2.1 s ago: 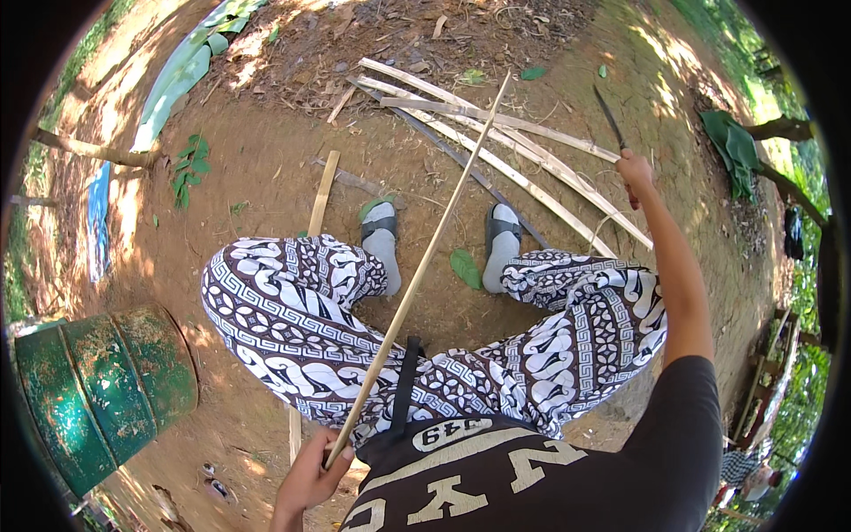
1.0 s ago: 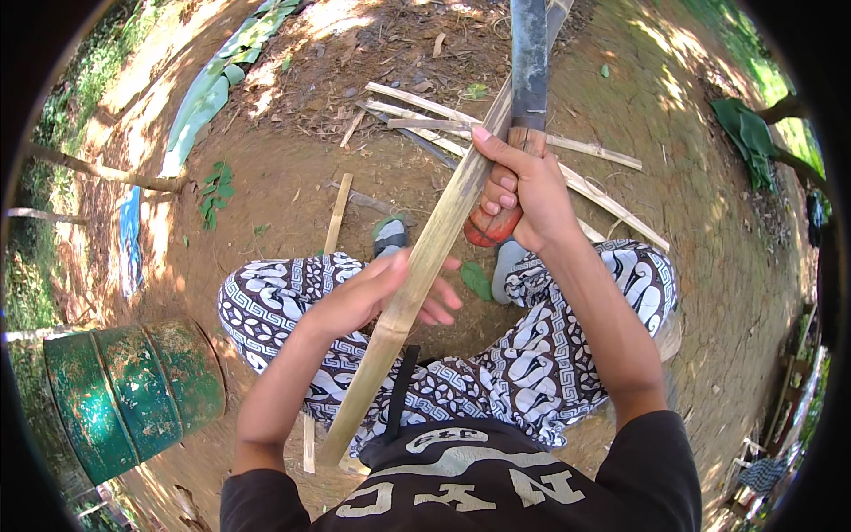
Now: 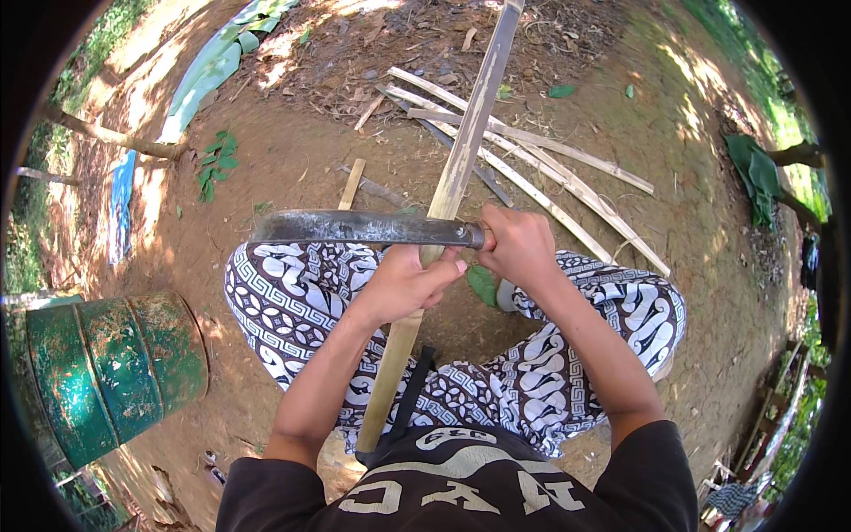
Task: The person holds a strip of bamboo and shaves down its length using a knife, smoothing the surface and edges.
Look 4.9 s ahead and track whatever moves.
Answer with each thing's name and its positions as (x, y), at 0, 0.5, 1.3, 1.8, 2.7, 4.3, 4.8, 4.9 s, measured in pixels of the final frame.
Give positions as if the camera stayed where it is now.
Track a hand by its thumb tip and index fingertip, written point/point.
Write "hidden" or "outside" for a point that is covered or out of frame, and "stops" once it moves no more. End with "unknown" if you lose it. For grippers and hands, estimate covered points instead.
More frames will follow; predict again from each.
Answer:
long bamboo strip: (449, 193) (451, 190) (449, 190) (450, 190) (456, 182) (475, 215) (531, 218) (565, 238)
machete with wooden handle: (386, 229) (389, 223) (428, 164) (401, 213) (399, 194) (571, 103) (524, 187) (558, 198)
left hand: (462, 267)/(460, 254) (462, 266)/(455, 251) (464, 254)/(460, 244) (453, 241)/(457, 250) (453, 241)/(455, 253) (464, 264)/(466, 273) (524, 245)/(523, 262) (557, 265)/(548, 279)
right hand: (483, 237)/(493, 229) (488, 234)/(496, 229) (511, 201)/(517, 199) (496, 217)/(503, 209) (502, 216)/(506, 209) (580, 159)/(579, 166) (571, 256)/(581, 257) (586, 279)/(597, 281)

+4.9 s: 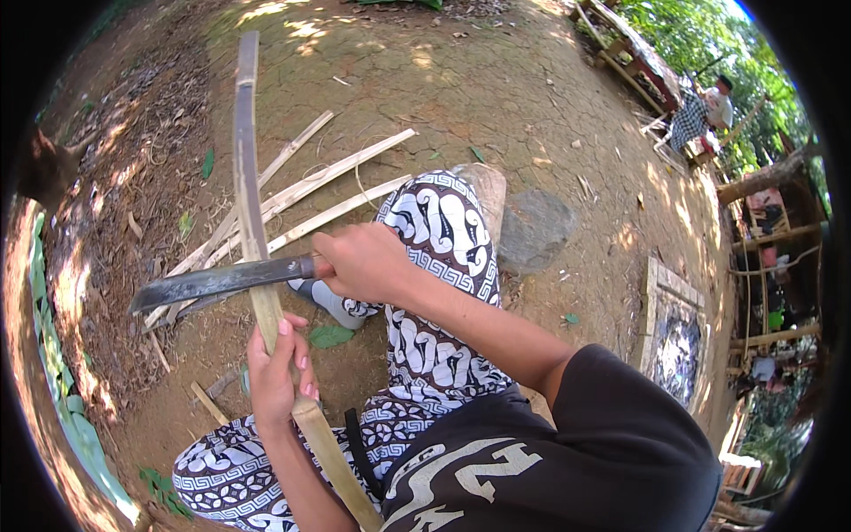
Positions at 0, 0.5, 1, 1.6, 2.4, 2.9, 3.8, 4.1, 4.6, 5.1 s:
long bamboo strip: (263, 295) (233, 320) (200, 349) (203, 360) (190, 363) (201, 362) (204, 362) (219, 352) (207, 357) (183, 358)
machete with wooden handle: (237, 277) (213, 304) (207, 375) (221, 385) (209, 380) (223, 392) (225, 392) (179, 260) (221, 395) (171, 307)
left hand: (281, 317)/(299, 323) (256, 335)/(268, 336) (244, 377)/(252, 378) (252, 383)/(255, 384) (236, 384)/(240, 385) (251, 388)/(254, 391) (254, 385)/(252, 387) (270, 384)/(266, 386) (254, 381)/(254, 384) (226, 376)/(228, 378)
right hand: (328, 270)/(335, 259) (285, 279)/(292, 266) (264, 325)/(263, 318) (256, 322)/(251, 315) (253, 321)/(254, 314) (252, 324)/(247, 321) (254, 327)/(250, 318) (239, 259)/(244, 257) (261, 330)/(253, 323) (231, 289)/(244, 284)

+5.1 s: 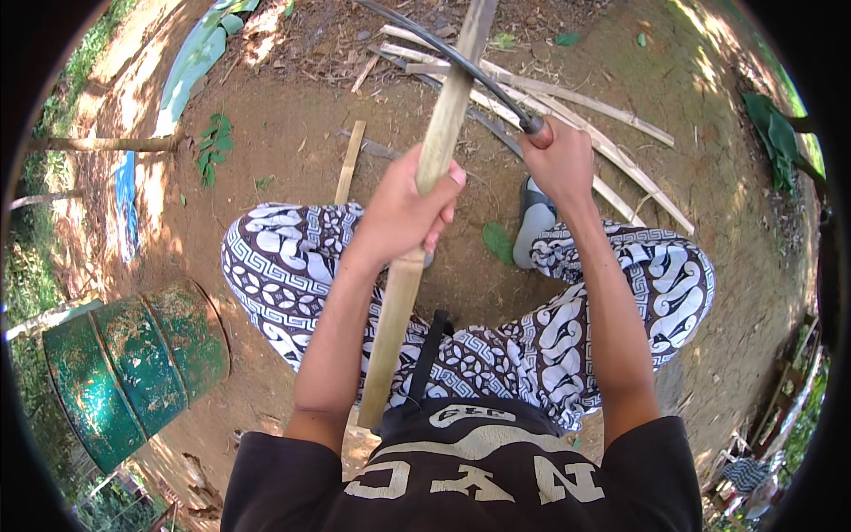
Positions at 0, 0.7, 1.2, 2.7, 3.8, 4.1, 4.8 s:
long bamboo strip: (449, 109) (454, 105) (482, 97) (438, 81) (433, 139) (425, 137) (410, 115)
machete with wooden handle: (468, 66) (420, 31) outside (383, 125) (412, 114) (414, 115) (406, 81)
left hand: (466, 174)/(456, 175) (480, 175)/(473, 185) (516, 174)/(503, 177) (441, 145)/(455, 164) (435, 191)/(441, 208) (427, 187)/(435, 203) (415, 171)/(429, 181)
right hand: (534, 132)/(541, 143) (556, 115)/(565, 120) (572, 82)/(579, 84) (512, 138)/(517, 133) (525, 126)/(530, 126) (524, 129)/(531, 127) (510, 101)/(514, 99)

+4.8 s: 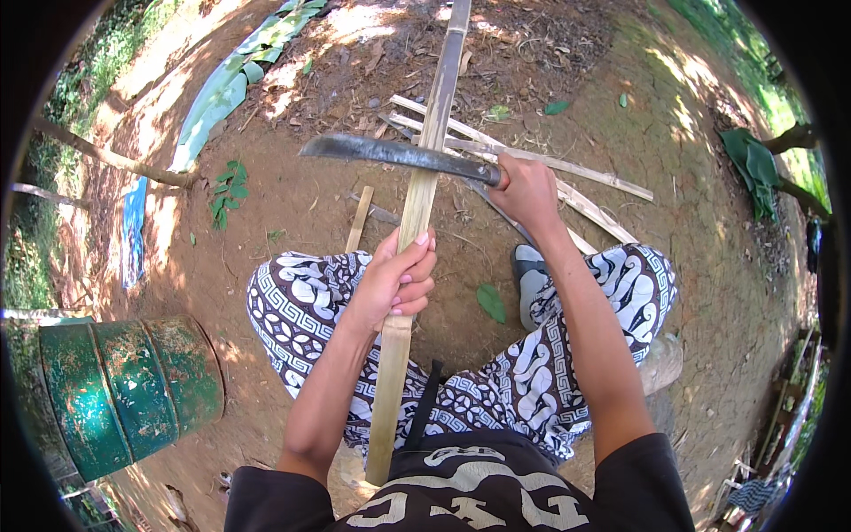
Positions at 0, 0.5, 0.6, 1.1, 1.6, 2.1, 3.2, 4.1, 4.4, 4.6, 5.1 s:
long bamboo strip: (422, 190) (437, 210) (436, 208) (435, 208) (428, 200) (430, 210) (425, 210) (420, 202) (418, 205) (423, 204) (461, 226)
machete with wooden handle: (415, 157) (484, 99) (469, 108) (459, 121) (421, 157) (414, 184) (409, 185) (410, 179) (402, 178) (419, 159) (528, 84)
left hand: (423, 235)/(434, 244) (431, 256)/(439, 268) (431, 257)/(438, 269) (429, 256)/(435, 267) (428, 249)/(432, 265) (433, 254)/(433, 268) (433, 251)/(435, 265) (427, 243)/(429, 251) (426, 245)/(430, 258) (427, 249)/(430, 260) (446, 277)/(446, 286)
right hand: (499, 176)/(503, 174) (540, 156)/(543, 161) (527, 168)/(536, 174) (526, 169)/(529, 171) (508, 188)/(516, 192) (509, 195)/(513, 193) (504, 199)/(509, 195) (496, 192)/(500, 189) (499, 189)/(502, 188) (502, 180)/(507, 180) (555, 147)/(555, 150)

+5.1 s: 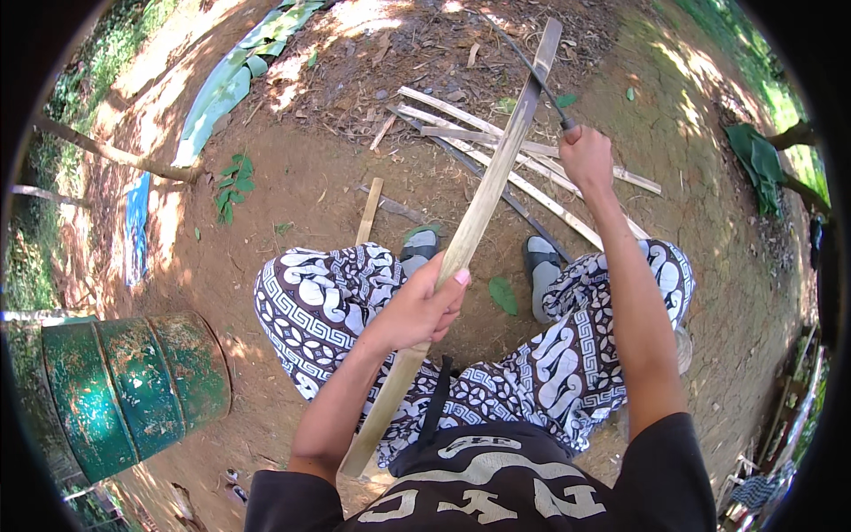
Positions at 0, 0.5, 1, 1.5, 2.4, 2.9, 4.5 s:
long bamboo strip: (476, 219) (465, 203) (478, 234) (441, 247) (437, 240) (443, 250) (451, 244)
machete with wooden handle: (537, 78) (559, 87) (516, 118) (409, 225) (391, 259) (393, 251) (419, 193)
left hand: (461, 271)/(461, 280) (446, 243)/(477, 253) (483, 243)/(500, 251) (460, 249)/(466, 253) (461, 271)/(453, 255) (467, 278)/(462, 265) (465, 254)/(467, 236)
right hand: (564, 141)/(564, 144) (529, 136)/(522, 155) (492, 183)/(516, 206) (514, 247)/(517, 236) (490, 229)/(496, 227) (495, 231)/(499, 226) (522, 194)/(526, 194)

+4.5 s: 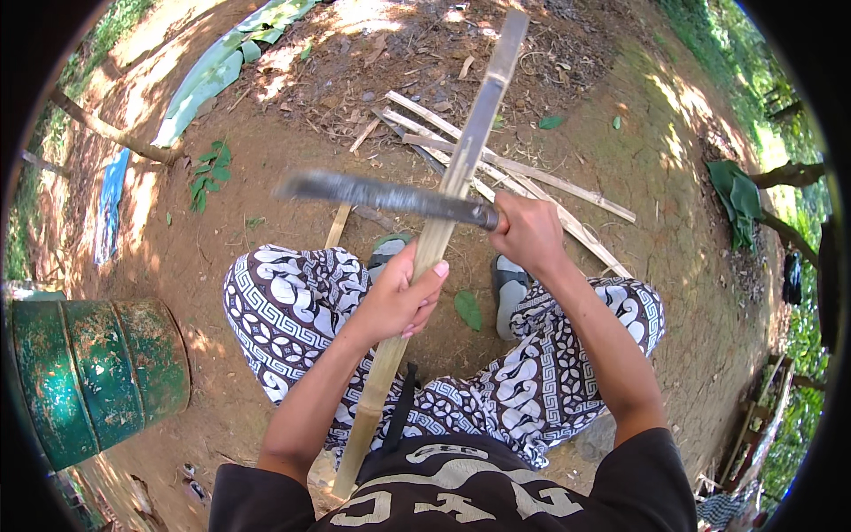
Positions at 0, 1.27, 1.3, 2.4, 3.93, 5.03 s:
machete with wooden handle: (402, 199) (386, 253) (387, 253) (367, 249) (447, 129) (382, 211)
left hand: (445, 267)/(447, 249) (447, 262)/(447, 256) (446, 263)/(446, 257) (444, 263)/(446, 246) (431, 251)/(427, 263) (434, 252)/(428, 251)
right hand: (505, 211)/(509, 212) (480, 238)/(487, 230) (481, 236)/(489, 228) (470, 246)/(477, 239) (516, 178)/(520, 180) (481, 204)/(491, 202)

